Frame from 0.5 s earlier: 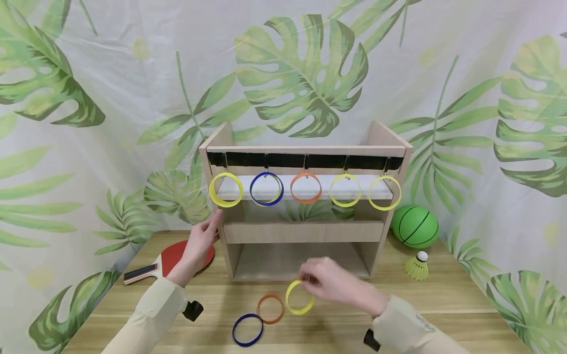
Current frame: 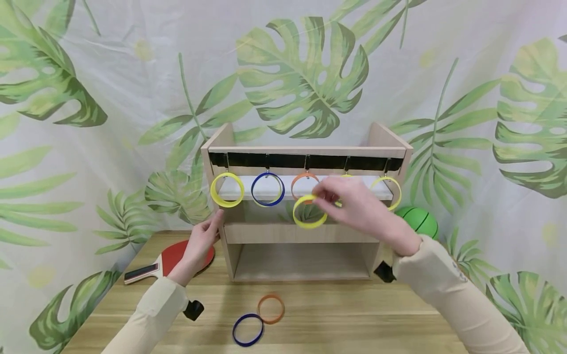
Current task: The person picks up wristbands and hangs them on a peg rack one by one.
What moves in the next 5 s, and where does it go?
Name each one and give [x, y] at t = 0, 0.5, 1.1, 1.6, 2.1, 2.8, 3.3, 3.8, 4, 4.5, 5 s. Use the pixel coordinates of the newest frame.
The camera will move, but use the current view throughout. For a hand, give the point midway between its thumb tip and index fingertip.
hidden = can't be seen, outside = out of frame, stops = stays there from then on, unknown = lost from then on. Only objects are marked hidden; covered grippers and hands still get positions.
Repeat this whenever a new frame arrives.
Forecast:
yellow wristband: [310, 211] [307, 186] stops
orange wristband: [271, 309] [271, 309] [271, 309] [271, 309] [270, 309] [279, 308] [307, 275] [340, 211] [345, 195] stops
right hand: [303, 201] [299, 176] [304, 193] [274, 281] [269, 295] [274, 291] [296, 258] [334, 196] [339, 181] [342, 177] [307, 231]

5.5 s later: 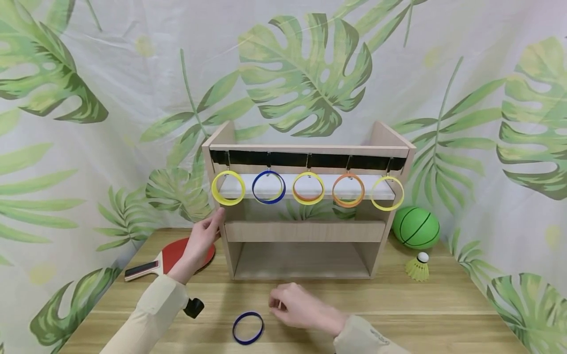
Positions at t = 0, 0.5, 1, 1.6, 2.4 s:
blue wristband: [248, 327] [248, 328] [257, 325] [306, 276] [387, 194]
right hand: [262, 306] [248, 313] [253, 305] [299, 262] [384, 180]

